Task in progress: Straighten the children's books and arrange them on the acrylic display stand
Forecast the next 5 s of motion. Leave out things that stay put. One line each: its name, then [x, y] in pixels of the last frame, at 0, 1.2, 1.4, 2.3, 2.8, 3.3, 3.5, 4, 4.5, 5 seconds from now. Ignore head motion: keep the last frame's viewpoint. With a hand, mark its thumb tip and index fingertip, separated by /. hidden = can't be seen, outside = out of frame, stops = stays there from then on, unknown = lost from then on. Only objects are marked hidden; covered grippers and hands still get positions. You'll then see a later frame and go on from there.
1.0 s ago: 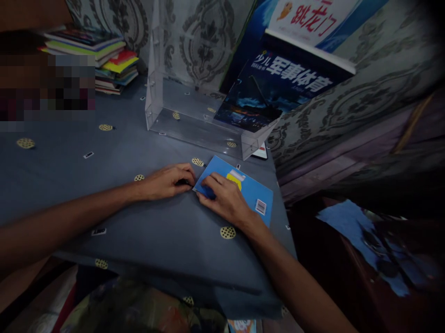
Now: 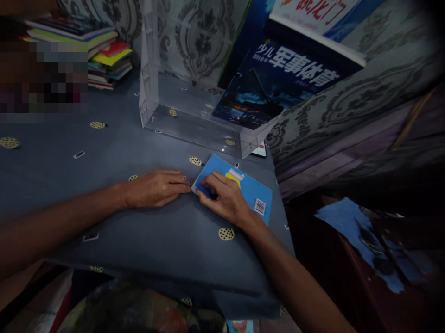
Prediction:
small blue book with yellow heart cover: [234, 189] [234, 189] [234, 189] [234, 189] [235, 193] [213, 193] [202, 190] [199, 188] stops
left hand: [182, 191]/[194, 195] [184, 192]/[194, 191] [185, 192]/[193, 189] [183, 189]/[192, 190] [217, 168]/[222, 163] [188, 179]/[187, 174] [171, 203]/[170, 201] [185, 160]/[190, 155] [184, 160]/[189, 149] [186, 161]/[188, 151]
right hand: [198, 189]/[200, 191] [200, 189]/[202, 191] [200, 189]/[202, 192] [197, 190]/[199, 192] [194, 192]/[191, 187] [204, 234]/[189, 229] [219, 235]/[206, 233] [205, 181]/[198, 167] [192, 163]/[184, 152] [210, 169]/[201, 157]

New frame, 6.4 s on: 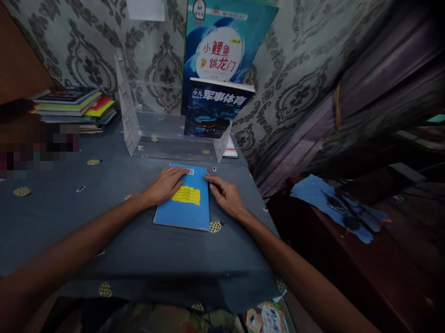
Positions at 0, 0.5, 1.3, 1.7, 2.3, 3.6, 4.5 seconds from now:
small blue book with yellow heart cover: [185, 194] [185, 194] [185, 194] [185, 194] [185, 194] [191, 180] [181, 189]
left hand: [183, 180]/[189, 173] [183, 181]/[189, 173] [175, 185]/[182, 180] [175, 186]/[182, 180] [170, 191]/[179, 182] [160, 177]/[166, 175] [164, 169]/[165, 168]
right hand: [210, 185]/[201, 178] [217, 226]/[203, 217] [194, 244]/[179, 237] [172, 246]/[154, 233] [203, 246]/[192, 231] [213, 179]/[212, 177] [196, 171]/[195, 170]

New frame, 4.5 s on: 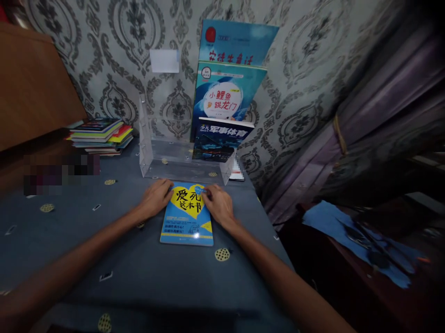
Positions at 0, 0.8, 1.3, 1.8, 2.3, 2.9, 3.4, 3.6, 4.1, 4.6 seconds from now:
left hand: [172, 190]/[173, 189] [172, 195]/[176, 190] [171, 194]/[175, 191] [195, 188]/[202, 188] [193, 189]/[203, 189] [193, 189]/[203, 188] [192, 189]/[203, 188] [193, 190]/[203, 189] [184, 208]/[191, 206] [183, 224]/[192, 215]
right hand: [203, 193]/[202, 192] [189, 190]/[180, 186] [213, 191]/[204, 181] [213, 194]/[205, 182] [214, 197]/[204, 188] [218, 213]/[205, 210] [223, 248]/[207, 248] [222, 250]/[204, 248] [221, 249]/[205, 249] [169, 266]/[153, 261]

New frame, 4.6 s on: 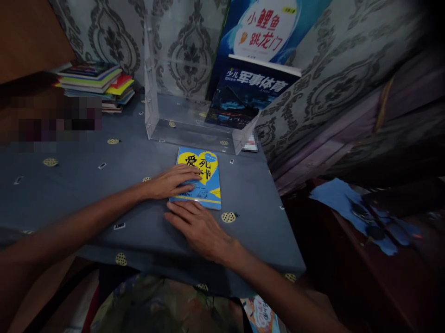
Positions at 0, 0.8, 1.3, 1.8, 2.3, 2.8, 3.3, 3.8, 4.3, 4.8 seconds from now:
small blue book with yellow heart cover: [197, 177] [197, 177] [197, 177] [197, 177] [199, 178] [200, 174] [204, 172] [215, 164] [242, 124] [273, 66]
left hand: [193, 188]/[203, 181] [193, 189]/[202, 181] [185, 169]/[188, 161] [183, 169]/[183, 159] [184, 160]/[181, 150] [190, 162]/[192, 154] [190, 158]/[192, 153] [200, 151]/[203, 144] [224, 109]/[225, 104] [244, 54]/[240, 50]
right hand: [180, 223]/[165, 218] [227, 217]/[209, 212] [220, 197]/[211, 194] [208, 171]/[209, 160] [208, 168]/[210, 156] [211, 165]/[215, 151] [220, 161]/[211, 161] [229, 155]/[221, 153] [257, 116]/[246, 114] [289, 66]/[280, 64]

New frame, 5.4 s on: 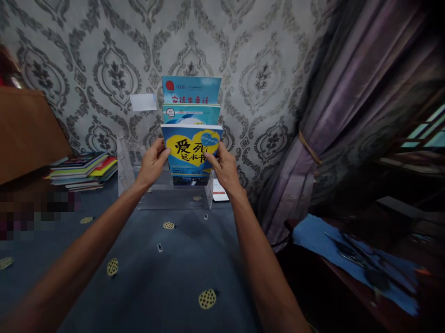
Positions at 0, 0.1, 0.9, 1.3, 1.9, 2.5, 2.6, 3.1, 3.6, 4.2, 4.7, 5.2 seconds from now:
small blue book with yellow heart cover: [192, 153] [191, 153] [192, 158] [192, 164] [191, 166] [191, 165] stops
left hand: [174, 148]/[176, 141] [173, 148]/[176, 142] [173, 153]/[176, 150] [173, 159]/[175, 155] [173, 167]/[173, 167] [175, 162]/[174, 168] [175, 162]/[174, 169] [174, 167]/[176, 171] [173, 171]/[176, 169] [164, 171]/[171, 166] [170, 174]/[174, 173] [166, 178]/[174, 174]
right hand: [205, 151]/[204, 148] [205, 151]/[204, 148] [205, 156]/[204, 148] [207, 160]/[206, 161] [206, 164]/[209, 159] [208, 158]/[208, 161] [208, 158]/[208, 162] [207, 160]/[207, 158] [208, 160]/[207, 160] [206, 162]/[207, 161] [204, 165]/[205, 164] [204, 165]/[205, 164]

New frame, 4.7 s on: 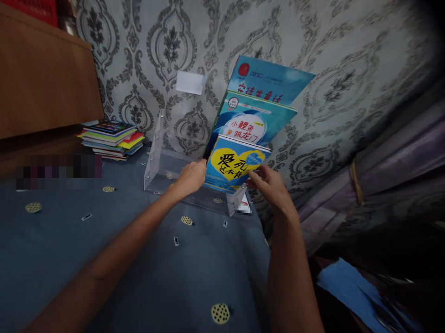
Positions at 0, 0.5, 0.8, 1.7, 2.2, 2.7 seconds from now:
left hand: [203, 169]/[207, 169] [199, 172]/[206, 170] [202, 169]/[207, 170] [208, 158]/[213, 154] [204, 161]/[213, 154] [206, 167]/[207, 166]
right hand: [247, 171]/[245, 169] [246, 171]/[244, 169] [246, 171]/[245, 169] [262, 158]/[255, 156] [261, 158]/[255, 158] [257, 160]/[250, 164]

